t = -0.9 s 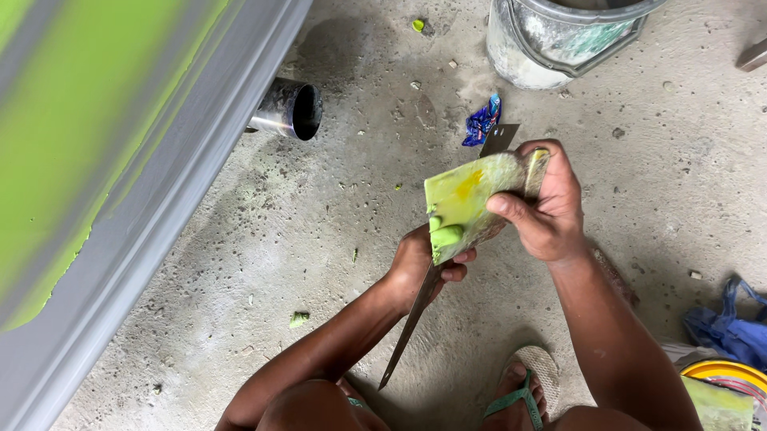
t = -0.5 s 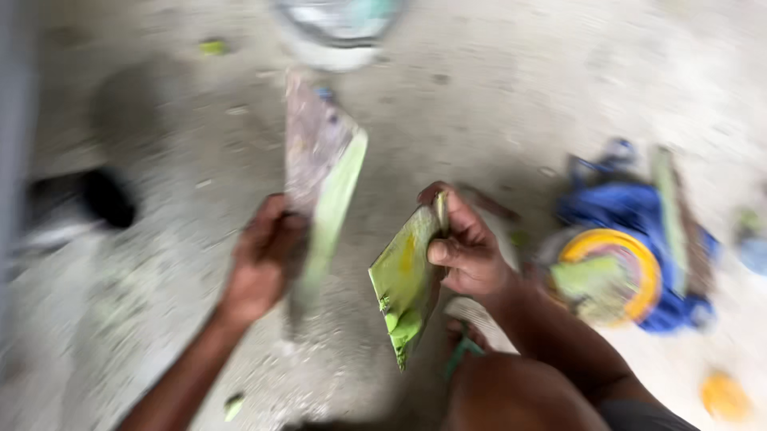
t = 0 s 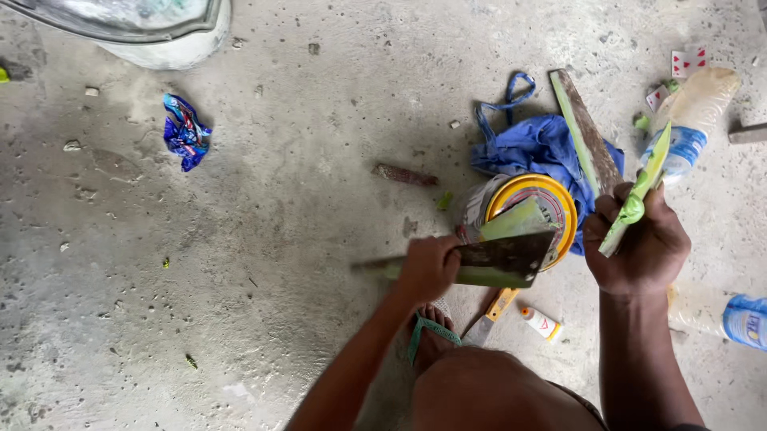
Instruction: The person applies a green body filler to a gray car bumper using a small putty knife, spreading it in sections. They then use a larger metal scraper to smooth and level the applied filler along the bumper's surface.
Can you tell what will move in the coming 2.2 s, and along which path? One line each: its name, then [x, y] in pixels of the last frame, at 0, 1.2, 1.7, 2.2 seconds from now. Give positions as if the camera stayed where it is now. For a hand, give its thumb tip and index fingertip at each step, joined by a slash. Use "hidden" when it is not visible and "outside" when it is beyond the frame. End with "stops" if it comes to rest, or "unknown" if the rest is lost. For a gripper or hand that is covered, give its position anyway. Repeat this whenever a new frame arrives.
wide putty knife with green filler: [638, 194] [400, 156] [252, 199] [144, 276]
long metal scraper: [485, 260] [377, 315] stops
left hand: [460, 257]/[464, 262] [409, 199]/[400, 159] [279, 252]/[261, 218] [166, 313]/[148, 293]

